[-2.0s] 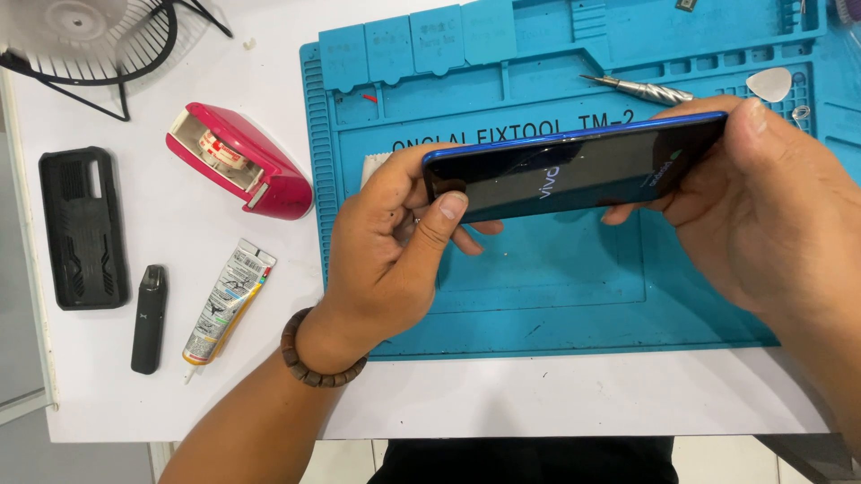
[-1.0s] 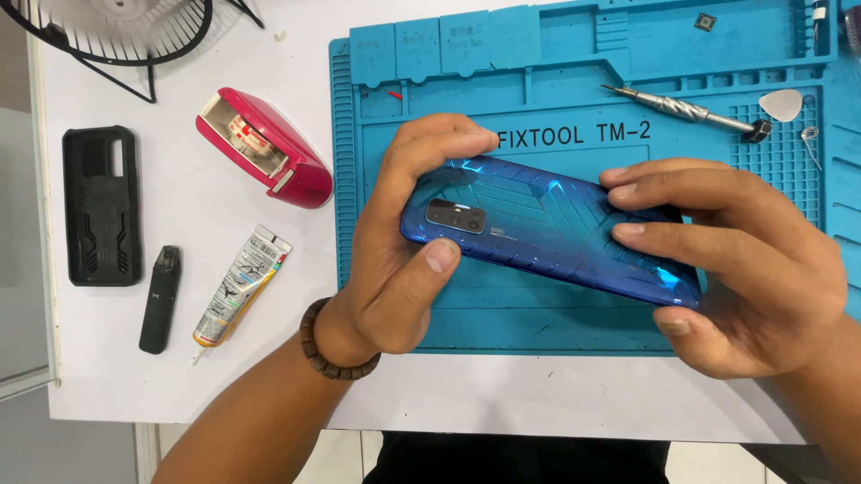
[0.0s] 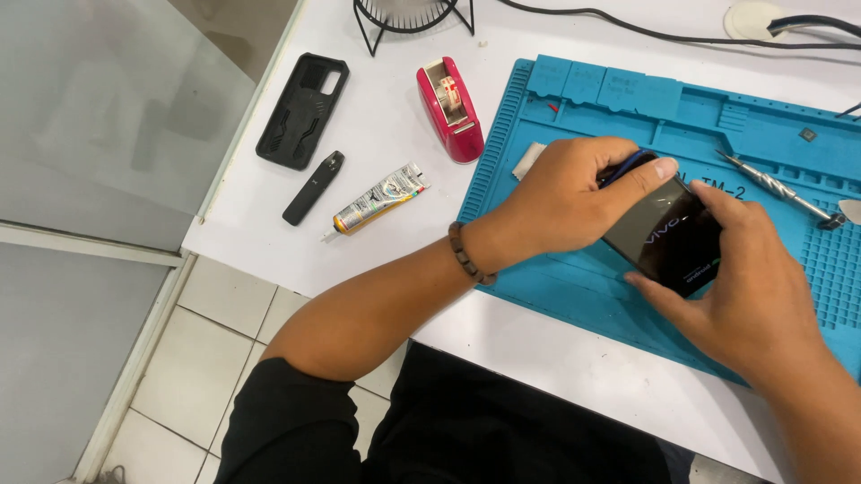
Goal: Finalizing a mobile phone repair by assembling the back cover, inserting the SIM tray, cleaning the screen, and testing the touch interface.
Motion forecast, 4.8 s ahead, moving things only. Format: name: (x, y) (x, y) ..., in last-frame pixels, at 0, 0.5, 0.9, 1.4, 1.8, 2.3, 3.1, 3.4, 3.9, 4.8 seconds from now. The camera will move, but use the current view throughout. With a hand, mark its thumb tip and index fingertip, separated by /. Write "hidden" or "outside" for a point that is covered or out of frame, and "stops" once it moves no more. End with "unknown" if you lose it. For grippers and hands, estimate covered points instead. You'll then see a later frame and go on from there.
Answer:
blue Vivo smartphone: (665, 229) outside outside (843, 202) (799, 211) (800, 247) (765, 202) (733, 210) (727, 220) (723, 223)
small white cleaning cloth: (529, 160) (529, 160) (529, 160) (551, 168) (678, 168) (679, 167) (680, 166) (662, 173) (669, 196) (670, 194)
left hand: (668, 167)/(610, 203) (353, 118)/(295, 85) (372, 81)/(356, 61) (554, 161)/(569, 160) (707, 160)/(713, 137) unknown
right hand: (638, 289)/(700, 182) outside outside/(860, 201) outside/(722, 210) outside/(694, 215) (825, 270)/(770, 327) (841, 232)/(674, 222) (804, 224)/(651, 220) (793, 238)/(654, 236) (791, 242)/(646, 235)

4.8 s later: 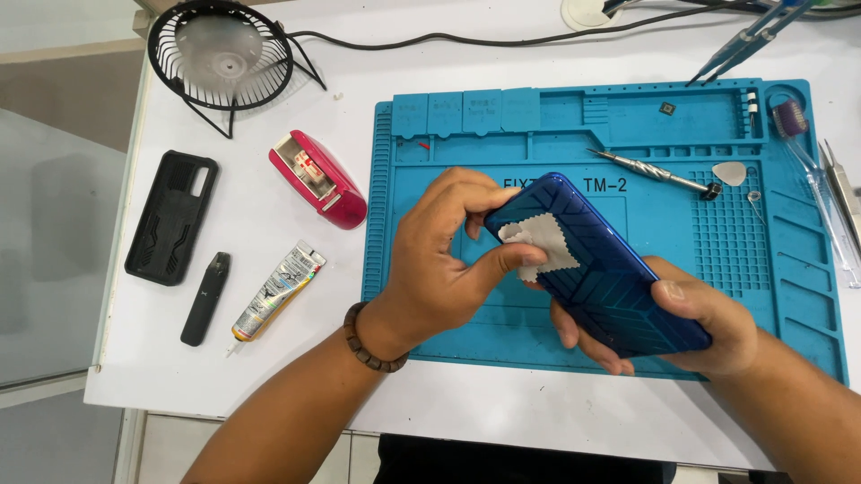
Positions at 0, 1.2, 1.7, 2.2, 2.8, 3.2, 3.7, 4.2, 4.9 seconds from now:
blue Vivo smartphone: (597, 266) (602, 267) (601, 269) (637, 276) (672, 320) (675, 318) (680, 298) (755, 235) (639, 182)
black rugged phone case: (171, 218) (171, 218) (171, 218) (171, 218) (171, 218) (171, 218) (166, 228) (490, 290) (554, 245)
small white cleaning cloth: (540, 245) (541, 245) (538, 245) (444, 148) (380, 115) (372, 129) stops
left hand: (536, 257)/(517, 197) (538, 258)/(520, 195) (536, 254)/(520, 200) (429, 149)/(442, 129) (373, 168)/(379, 154) (209, 193)/(149, 153) (203, 221)/(139, 165) (517, 280)/(467, 161) (501, 199)/(491, 190)
right hand: (659, 291)/(536, 283) (662, 290)/(538, 283) (664, 292)/(545, 288) (732, 287)/(562, 310) (799, 346)/(579, 354) (800, 370)/(578, 340) (802, 343)/(587, 314) outside/(641, 250) (639, 255)/(638, 171)

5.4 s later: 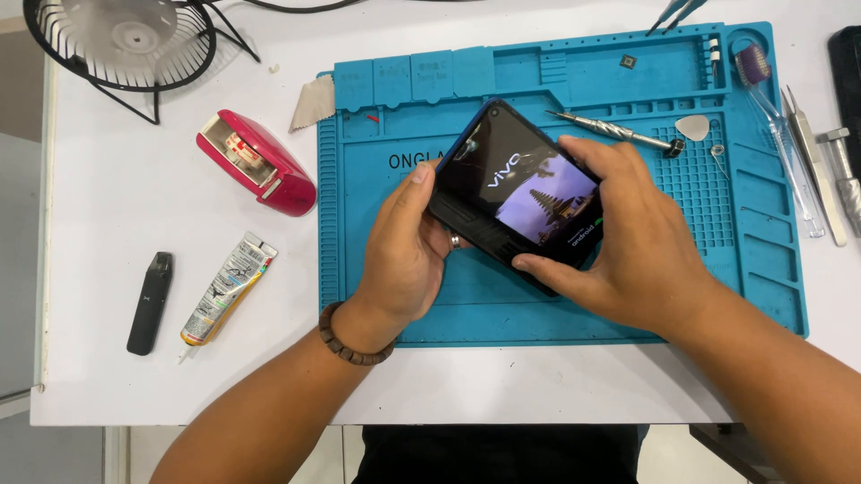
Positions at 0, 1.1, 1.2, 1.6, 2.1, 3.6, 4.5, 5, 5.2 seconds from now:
blue Vivo smartphone: (525, 186) (518, 196) (520, 198) (531, 209) (543, 207) (592, 167) (515, 166) (523, 185) (526, 185)
black rugged phone case: (487, 215) (525, 185) (527, 187) (539, 195) (544, 196) (591, 159) (513, 158) (524, 178) (528, 178)
left hand: (429, 166)/(466, 198) (402, 182)/(441, 160) (409, 183)/(445, 142) (421, 173)/(475, 159) (438, 187)/(475, 185) (466, 205)/(494, 169) (390, 161)/(419, 133) (415, 186)/(435, 115) (492, 256)/(459, 104)
right hand: (523, 266)/(567, 141) (637, 149)/(554, 161) (640, 148)/(563, 160) (658, 157)/(596, 177) (669, 163)/(612, 176) (738, 120)/(656, 125) (534, 262)/(600, 136) (570, 235)/(593, 137) (587, 201)/(593, 130)

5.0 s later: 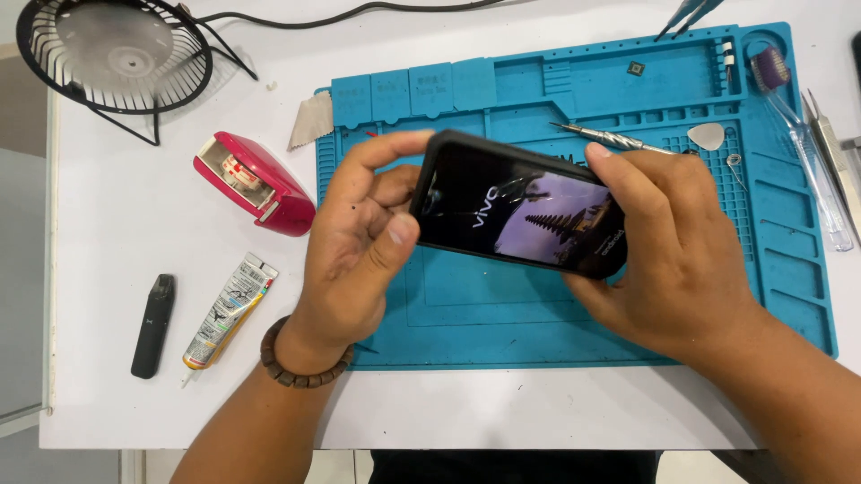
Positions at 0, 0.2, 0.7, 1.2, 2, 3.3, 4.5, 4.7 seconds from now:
blue Vivo smartphone: (525, 208) (528, 207) (538, 203) (534, 211) (536, 182) (530, 195) (524, 209) (524, 209)
black rugged phone case: (525, 207) (528, 204) (538, 203) (534, 212) (533, 184) (527, 195) (521, 209) (520, 209)
left hand: (408, 221)/(430, 140) (495, 283)/(455, 127) (479, 270)/(441, 134) (424, 213)/(449, 235) (519, 267)/(492, 222) (493, 256)/(509, 239) (489, 242)/(490, 237) (491, 246)/(487, 230)
right hand: (577, 254)/(599, 156) (595, 218)/(599, 148) (576, 284)/(616, 122) (669, 177)/(551, 203) (609, 274)/(517, 283) (549, 325)/(513, 230) (543, 345)/(509, 243) (543, 346)/(507, 237)

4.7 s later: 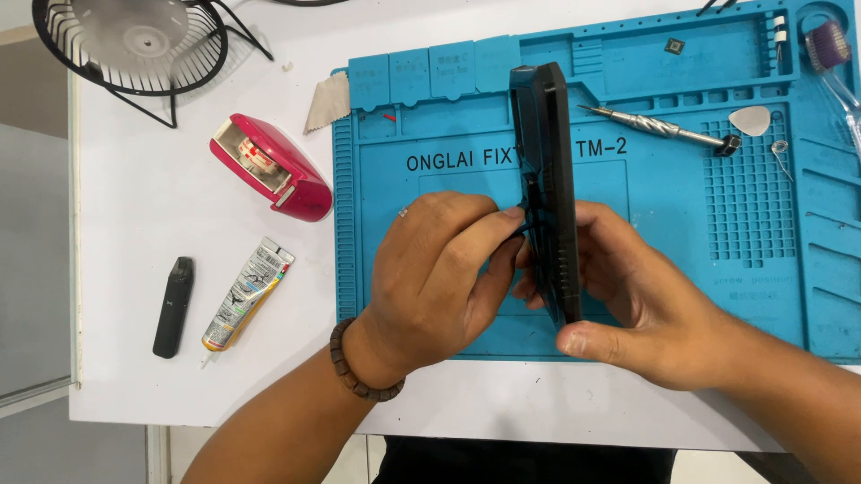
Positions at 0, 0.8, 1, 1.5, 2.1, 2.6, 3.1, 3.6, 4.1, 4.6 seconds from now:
blue Vivo smartphone: (550, 195) (564, 185) (568, 179) (576, 179) (529, 199) (538, 172) (527, 177) (520, 190) (538, 195) (544, 210)
black rugged phone case: (546, 195) (564, 185) (566, 179) (573, 179) (521, 199) (535, 172) (527, 177) (520, 190) (538, 195) (544, 210)
left hand: (514, 234)/(512, 217) (511, 243)/(516, 220) (496, 242)/(535, 216) (503, 242)/(543, 215) (501, 242)/(494, 239) (425, 243)/(481, 154) (527, 279)/(465, 145) (498, 238)/(483, 158) (513, 262)/(496, 169) (527, 266)/(492, 164)
right hand: (567, 339)/(530, 224) (611, 313)/(529, 241) (591, 326)/(537, 214) (582, 331)/(543, 214) (535, 355)/(571, 196) (534, 303)/(626, 173) (552, 320)/(567, 176) (552, 318)/(561, 199) (571, 284)/(584, 187) (571, 282)/(584, 197)

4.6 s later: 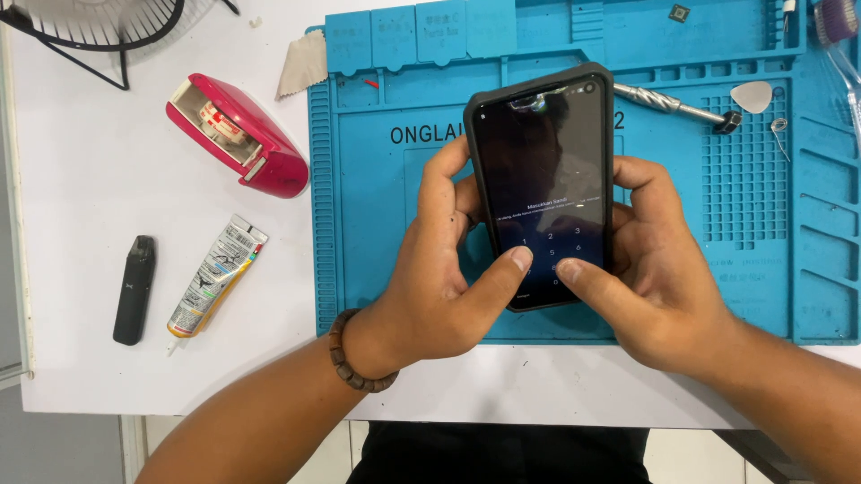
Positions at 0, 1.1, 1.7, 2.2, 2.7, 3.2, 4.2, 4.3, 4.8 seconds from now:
blue Vivo smartphone: (542, 188) (564, 170) (563, 169) (551, 170) (537, 175) (557, 166) (547, 183) stops
black rugged phone case: (542, 188) (564, 170) (563, 169) (551, 170) (537, 175) (557, 166) (547, 183) stops
left hand: (524, 250)/(488, 137) (512, 269)/(481, 106) (503, 260)/(481, 99) (557, 296)/(467, 105) (514, 219)/(461, 99) (561, 295)/(465, 108) (533, 248)/(473, 96) (539, 256)/(474, 95) (530, 260)/(469, 97)
right hand: (567, 266)/(583, 175) (612, 248)/(591, 151) (609, 257)/(592, 151) (599, 269)/(577, 151) (588, 277)/(569, 148) (604, 268)/(583, 142) (596, 281)/(589, 143) (595, 278)/(589, 144) (600, 270)/(580, 142)

